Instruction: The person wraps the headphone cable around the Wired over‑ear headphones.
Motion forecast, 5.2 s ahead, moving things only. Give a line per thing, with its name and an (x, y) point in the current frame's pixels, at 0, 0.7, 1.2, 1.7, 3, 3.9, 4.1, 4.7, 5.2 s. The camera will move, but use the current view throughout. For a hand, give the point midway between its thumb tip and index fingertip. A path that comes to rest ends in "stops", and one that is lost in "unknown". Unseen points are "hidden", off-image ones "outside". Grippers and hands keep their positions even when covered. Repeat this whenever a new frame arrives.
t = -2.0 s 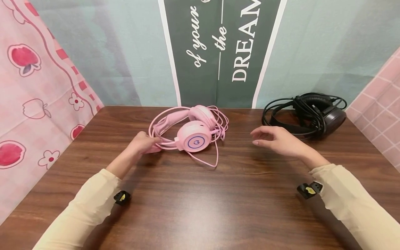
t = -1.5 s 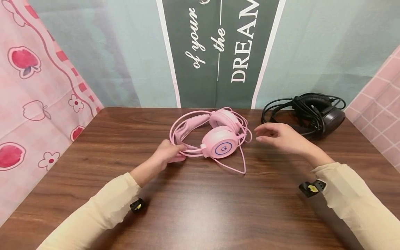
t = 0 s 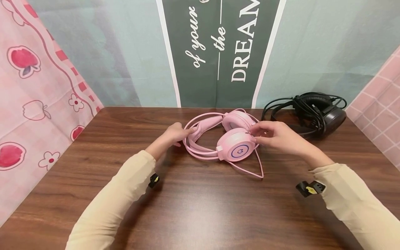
pink wired over-ear headphones: (226, 138) (226, 138) (226, 139) (224, 139) (219, 140) (207, 120) (210, 123) (217, 132) (205, 127)
left hand: (193, 131) (199, 137) (194, 139) (189, 144) (180, 143) (164, 126) (166, 127) (175, 133) (165, 132)
right hand: (256, 137) (256, 138) (258, 138) (261, 138) (272, 132) (268, 132) (267, 129) (260, 127) (265, 130)

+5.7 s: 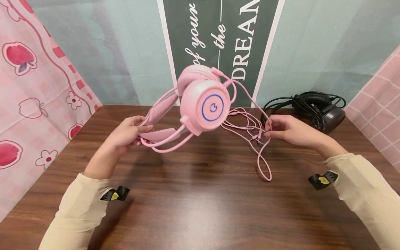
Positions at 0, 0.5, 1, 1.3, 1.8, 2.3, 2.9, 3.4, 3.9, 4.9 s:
pink wired over-ear headphones: (189, 109) (177, 108) (168, 108) (157, 99) (159, 105) (184, 114) (202, 119) (212, 125) stops
left hand: (154, 126) (140, 124) (133, 124) (128, 125) (131, 129) (147, 129) (161, 131) (171, 132) stops
right hand: (271, 134) (279, 133) (276, 136) (279, 142) (283, 128) (266, 138) (243, 145) (236, 150) (232, 146) (237, 145)

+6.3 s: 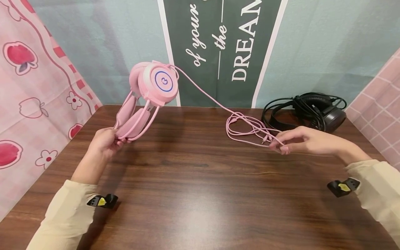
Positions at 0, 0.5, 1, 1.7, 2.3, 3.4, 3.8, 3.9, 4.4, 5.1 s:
pink wired over-ear headphones: (146, 96) (144, 94) (165, 103) (210, 117) (218, 127) (202, 116) (210, 116) (213, 117) (221, 127) (212, 119)
left hand: (124, 130) (125, 131) (136, 130) (166, 128) (174, 130) (161, 128) (169, 126) (171, 127) (177, 129) (170, 127)
right hand: (284, 152) (286, 146) (271, 141) (238, 137) (244, 128) (245, 149) (232, 135) (231, 132) (236, 122) (246, 135)

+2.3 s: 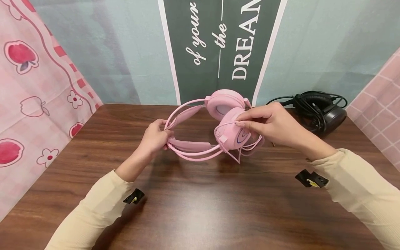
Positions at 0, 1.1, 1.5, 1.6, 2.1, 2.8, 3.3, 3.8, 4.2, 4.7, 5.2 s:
pink wired over-ear headphones: (217, 126) (202, 114) (210, 114) (212, 115) (221, 126) (212, 117) (200, 113) (207, 108) (217, 120) (218, 130) (216, 141)
left hand: (174, 129) (161, 127) (169, 125) (171, 125) (177, 128) (170, 126) (160, 124) (166, 118) (174, 121) (174, 125) (174, 125)
right hand: (244, 126) (245, 148) (232, 133) (231, 130) (236, 120) (246, 134) (253, 125) (231, 115) (230, 105) (245, 98) (249, 116)

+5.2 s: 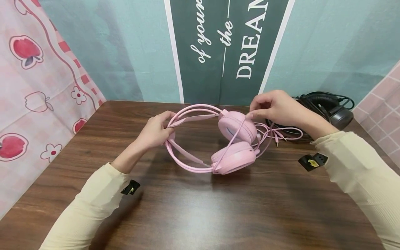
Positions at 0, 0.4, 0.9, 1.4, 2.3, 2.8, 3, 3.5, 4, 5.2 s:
pink wired over-ear headphones: (220, 141) (217, 147) (220, 153) (222, 152) (199, 119) (196, 104) (192, 97) (188, 96) (183, 89) (160, 76)
left hand: (178, 124) (179, 125) (186, 124) (187, 121) (162, 120) (161, 119) (159, 117) (155, 117) (154, 117) (138, 117)
right hand: (254, 116) (257, 123) (256, 116) (257, 119) (274, 121) (273, 115) (270, 122) (276, 127) (271, 131) (308, 120)

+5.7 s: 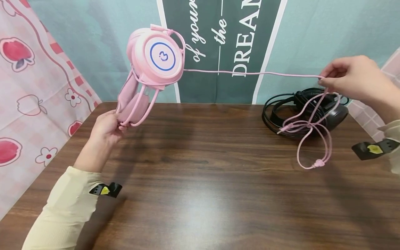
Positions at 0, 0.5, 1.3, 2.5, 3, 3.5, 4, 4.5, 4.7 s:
pink wired over-ear headphones: (149, 71) (143, 72) (140, 87) (208, 120) (214, 141) (212, 156) (214, 162) (221, 169) (222, 165)
left hand: (128, 113) (123, 114) (121, 124) (164, 125) (169, 130) (171, 136) (172, 139) (181, 139) (180, 138)
right hand: (327, 78) (327, 79) (308, 129) (238, 116) (253, 103) (267, 98) (269, 98) (257, 110) (256, 114)

